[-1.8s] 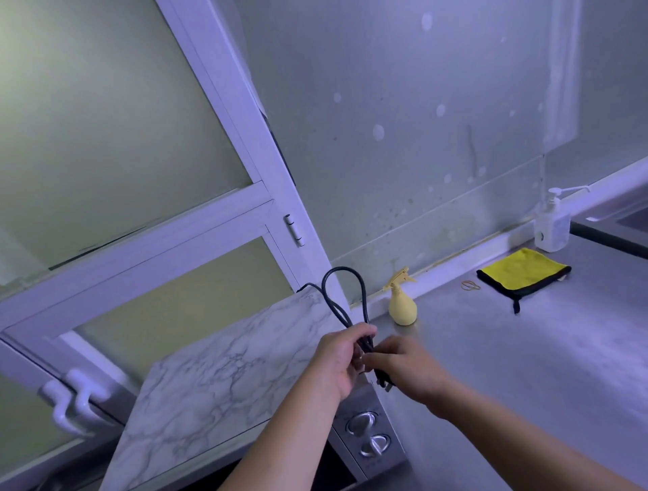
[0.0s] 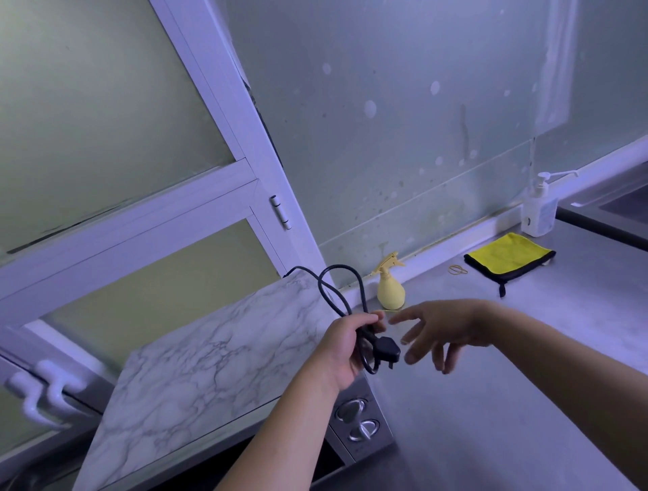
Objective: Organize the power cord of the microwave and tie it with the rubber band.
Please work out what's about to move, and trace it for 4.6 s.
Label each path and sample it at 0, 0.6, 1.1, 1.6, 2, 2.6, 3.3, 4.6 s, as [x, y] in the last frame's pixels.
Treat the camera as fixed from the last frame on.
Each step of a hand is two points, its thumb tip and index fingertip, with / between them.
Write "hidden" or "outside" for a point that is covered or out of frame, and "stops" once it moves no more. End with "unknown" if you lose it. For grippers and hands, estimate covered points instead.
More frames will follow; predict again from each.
black microwave power cord: [358, 324] [366, 317] [358, 305] [366, 304] [364, 302] [365, 280] [393, 289] [391, 315]
yellow rubber band: [395, 335] [394, 298] hidden hidden hidden hidden [379, 317] [392, 317]
left hand: [376, 320]/[386, 320] [379, 309]/[385, 318] [367, 321]/[372, 312] [372, 334]/[371, 318] [369, 315]/[372, 310] [357, 301]/[360, 301] [373, 351]/[369, 368] [408, 327]/[397, 333]
right hand: [408, 360]/[391, 318] [359, 315]/[360, 315] [332, 303]/[338, 315] [345, 298]/[350, 309] [343, 300]/[340, 316] [347, 286]/[337, 298] [373, 282]/[382, 294] [394, 332]/[387, 317]

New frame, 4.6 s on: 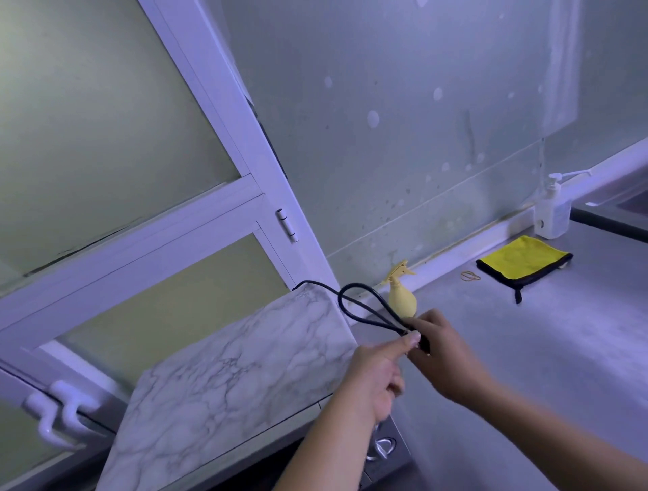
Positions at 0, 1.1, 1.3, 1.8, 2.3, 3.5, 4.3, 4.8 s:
black microwave power cord: [403, 328] [388, 337] [389, 332] [386, 338] [387, 344] [368, 340] [372, 341] [373, 357]
yellow rubber band: [404, 330] hidden hidden [424, 359] [431, 362] [376, 336] [373, 341] [379, 354]
left hand: [421, 341]/[410, 347] [409, 337]/[413, 342] [403, 329]/[412, 335] [401, 333]/[406, 339] [405, 346]/[415, 355] [380, 349]/[388, 346] [377, 354]/[386, 364] [378, 370]/[384, 375]
right hand: [406, 345]/[399, 330] [406, 370]/[399, 372] [410, 369]/[402, 369] [445, 391]/[459, 406] [468, 379]/[492, 401] [413, 319]/[392, 320] [408, 328]/[378, 297] [436, 388]/[438, 384]

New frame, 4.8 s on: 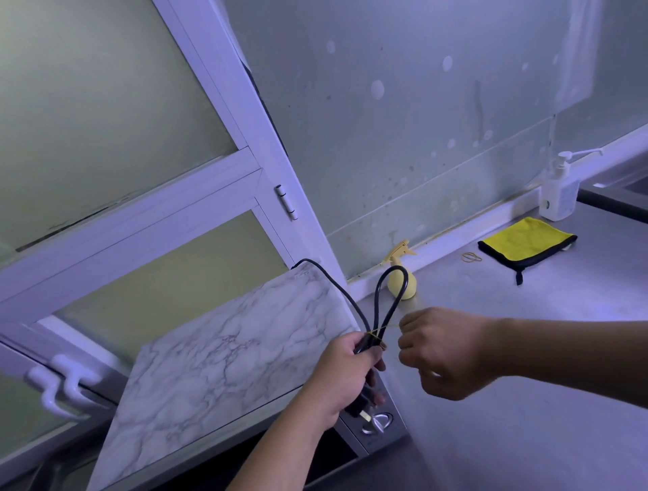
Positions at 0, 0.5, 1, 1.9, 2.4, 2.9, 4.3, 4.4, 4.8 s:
black microwave power cord: [373, 335] [365, 327] [384, 315] [383, 329] [404, 319] [395, 310] [378, 307] [377, 303] [372, 309]
yellow rubber band: [379, 332] [375, 337] [400, 351] [391, 341] [406, 328] [388, 326] [381, 314] [377, 307] [372, 309]
left hand: [377, 348]/[384, 353] [373, 340]/[375, 344] [383, 331]/[396, 337] [395, 351]/[396, 338] [416, 343]/[416, 347] [371, 325]/[378, 314] [401, 345]/[394, 345] [402, 328]/[396, 336] [386, 320]/[396, 331]
right hand: [436, 366]/[438, 363] [410, 382]/[389, 378] [389, 352]/[362, 360] [367, 338]/[366, 363] [389, 331]/[394, 346] [393, 323]/[389, 335] [383, 323]/[373, 316] [395, 335]/[373, 315] [417, 347]/[416, 321]

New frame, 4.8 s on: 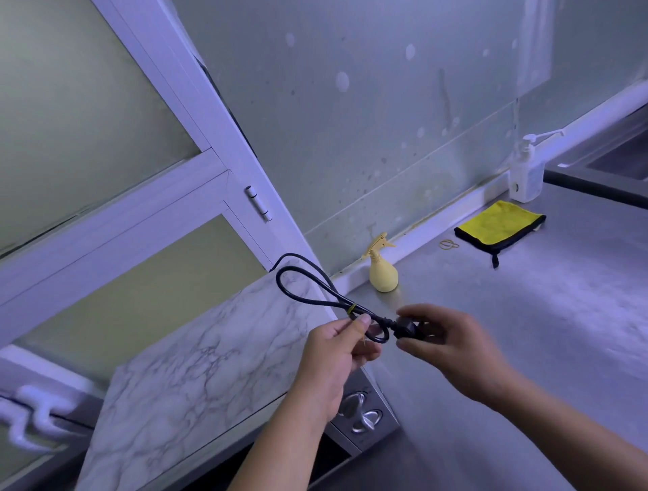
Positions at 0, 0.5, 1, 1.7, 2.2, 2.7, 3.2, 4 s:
black microwave power cord: [351, 308] [332, 310] [330, 325] [336, 325] [342, 319] [342, 331] [405, 310] [380, 347]
yellow rubber band: [351, 308] [332, 310] [330, 325] [336, 325] [342, 319] [342, 331] [405, 310] [380, 347]
left hand: [366, 317]/[377, 328] [357, 328]/[370, 327] [372, 335]/[376, 335] [387, 332]/[381, 333] [371, 337]/[378, 334] [372, 355]/[368, 347] [356, 358]/[359, 341] [297, 358]/[288, 342]
right hand: [399, 342]/[396, 316] [376, 343]/[376, 309] [361, 363]/[358, 336] [370, 374]/[369, 337] [382, 318]/[381, 317] [370, 309]/[364, 305] [407, 325]/[403, 325] [385, 362]/[384, 367]

